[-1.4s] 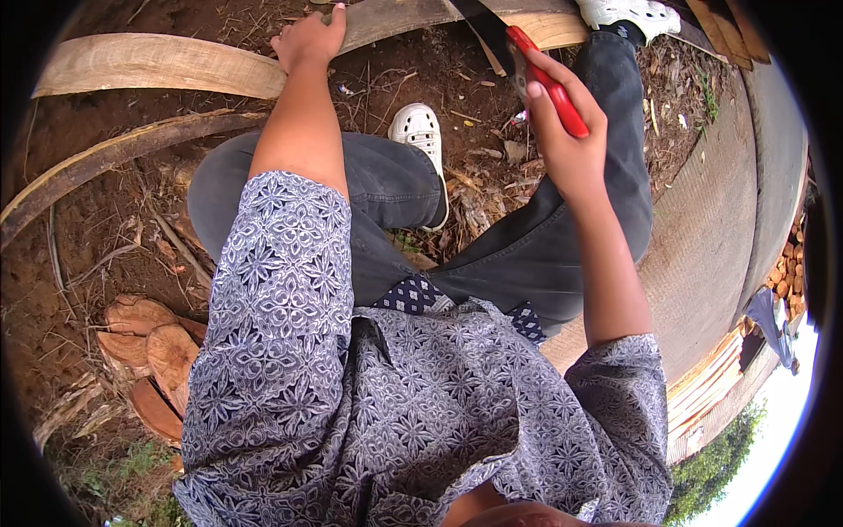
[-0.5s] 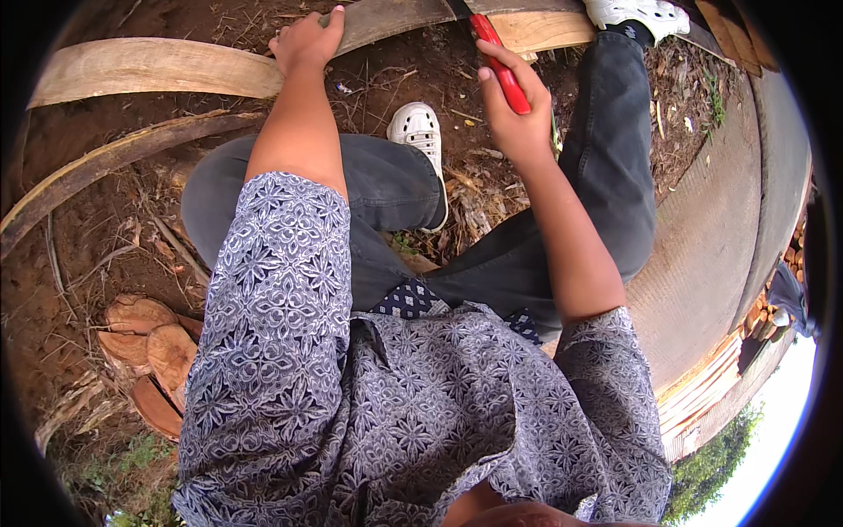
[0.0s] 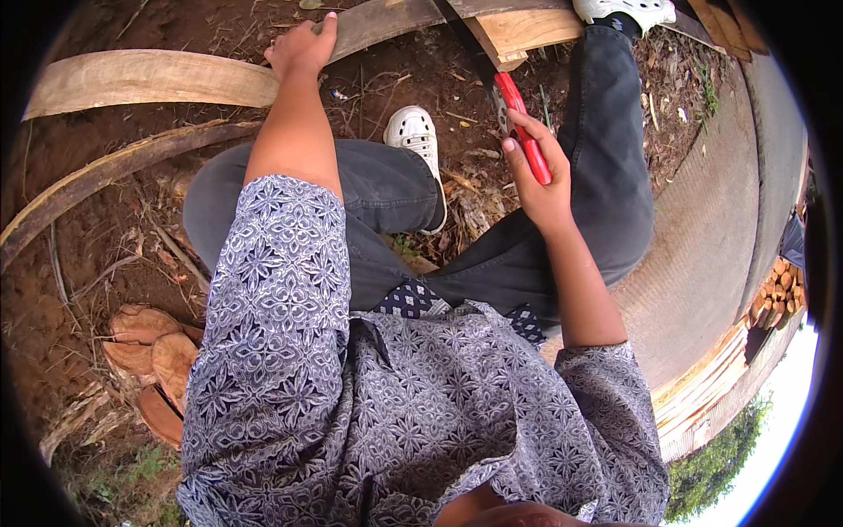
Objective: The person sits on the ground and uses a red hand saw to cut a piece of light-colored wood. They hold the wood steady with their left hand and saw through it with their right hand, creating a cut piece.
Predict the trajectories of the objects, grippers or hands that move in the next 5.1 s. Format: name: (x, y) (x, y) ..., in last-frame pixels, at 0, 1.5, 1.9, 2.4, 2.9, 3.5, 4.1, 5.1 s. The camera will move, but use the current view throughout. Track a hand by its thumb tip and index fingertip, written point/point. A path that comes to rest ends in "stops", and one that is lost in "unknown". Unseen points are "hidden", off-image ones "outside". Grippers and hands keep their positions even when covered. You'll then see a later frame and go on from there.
red-handled hand saw: (503, 90) (497, 42) (485, 49) (494, 48) (486, 57) (497, 95) (550, 102) (610, 148)
long wooden plank: (424, 11) (420, 8) (424, 7) (422, 10) (423, 5) (418, 8) (427, 6) outside
left hand: (333, 18)/(309, 21) (329, 12)/(306, 14) (336, 12)/(310, 13) (334, 6)/(309, 10) (334, 4)/(310, 15) (325, 6)/(303, 15) outside/(315, 13) (326, 7)/(302, 12)
right hand: (505, 145)/(507, 117) (504, 79)/(500, 47) (484, 83)/(486, 54) (498, 88)/(498, 62) (484, 109)/(490, 76) (501, 159)/(506, 126) (574, 165)/(573, 129) (629, 248)/(636, 212)

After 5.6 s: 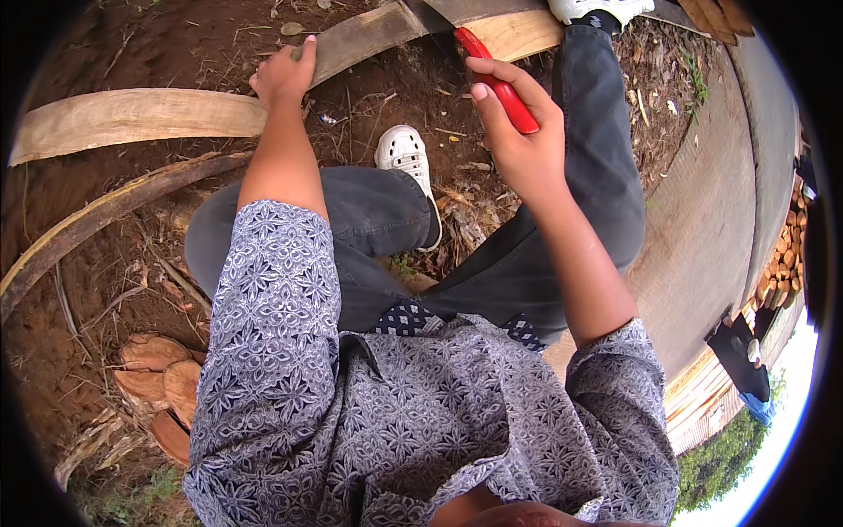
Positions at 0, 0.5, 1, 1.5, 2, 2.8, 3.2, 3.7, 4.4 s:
red-handled hand saw: (468, 47) (470, 71) (500, 88) (458, 56) (490, 93) (489, 88) (459, 20) (451, 42) (453, 31)
long wooden plank: (415, 18) (418, 18) (403, 25) (407, 21) (398, 28) (404, 24) (409, 26) (408, 21) (402, 27)
right hand: (477, 92)/(470, 67) (479, 121)/(473, 98) (518, 142)/(510, 118) (465, 104)/(461, 86) (509, 151)/(505, 129) (506, 143)/(505, 125) (436, 21)/(433, 5) (452, 88)/(451, 76) (445, 41)/(445, 32)

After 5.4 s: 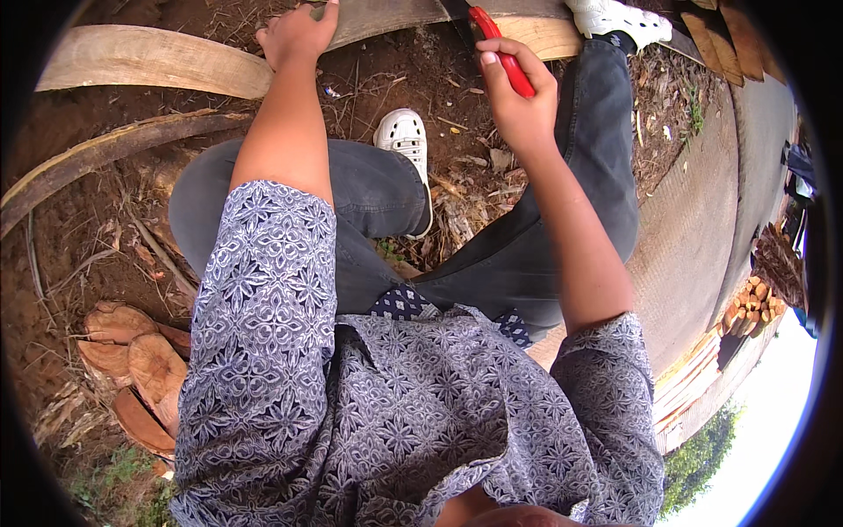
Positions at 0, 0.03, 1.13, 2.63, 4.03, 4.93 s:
red-handled hand saw: (482, 29) (480, 28) (485, 86) (496, 52) (550, 81) (485, 67)
long wooden plank: (424, 11) (424, 14) (430, 15) (508, 12) (519, 38) (501, 34)
left hand: outside/(310, 12) outside/(310, 12) (339, 4)/(306, 9) (358, 48)/(346, 1) (378, 37)/(359, 31) (381, 29)/(360, 35)
right hand: (485, 53)/(479, 45) (482, 46)/(477, 39) (469, 148)/(471, 137) (517, 86)/(504, 76) (569, 126)/(554, 102) (494, 104)/(483, 97)

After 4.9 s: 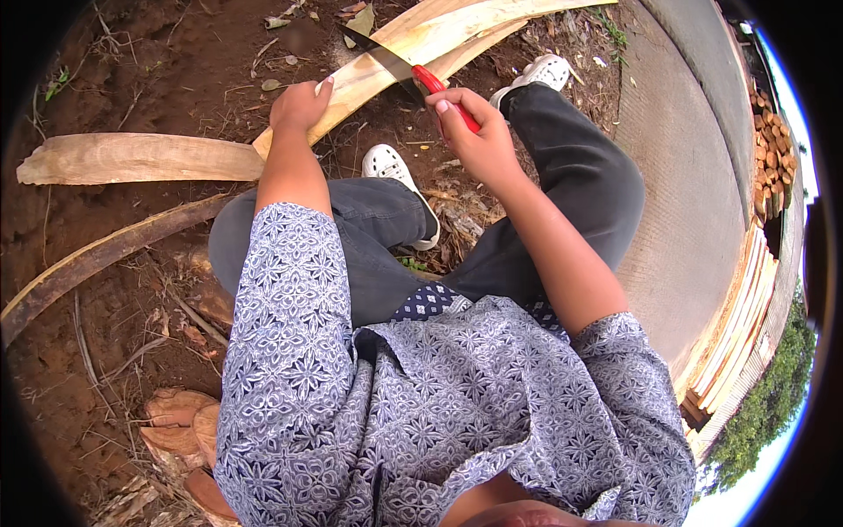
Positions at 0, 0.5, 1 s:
red-handled hand saw: (419, 78) (429, 73) (431, 52)
long wooden plank: (416, 45) (406, 49) (437, 11)
left hand: (331, 79)/(317, 90) (332, 81)/(318, 91) (332, 131)/(322, 147)
right hand: (440, 106)/(430, 104) (452, 98)/(442, 93) (472, 73)/(459, 70)

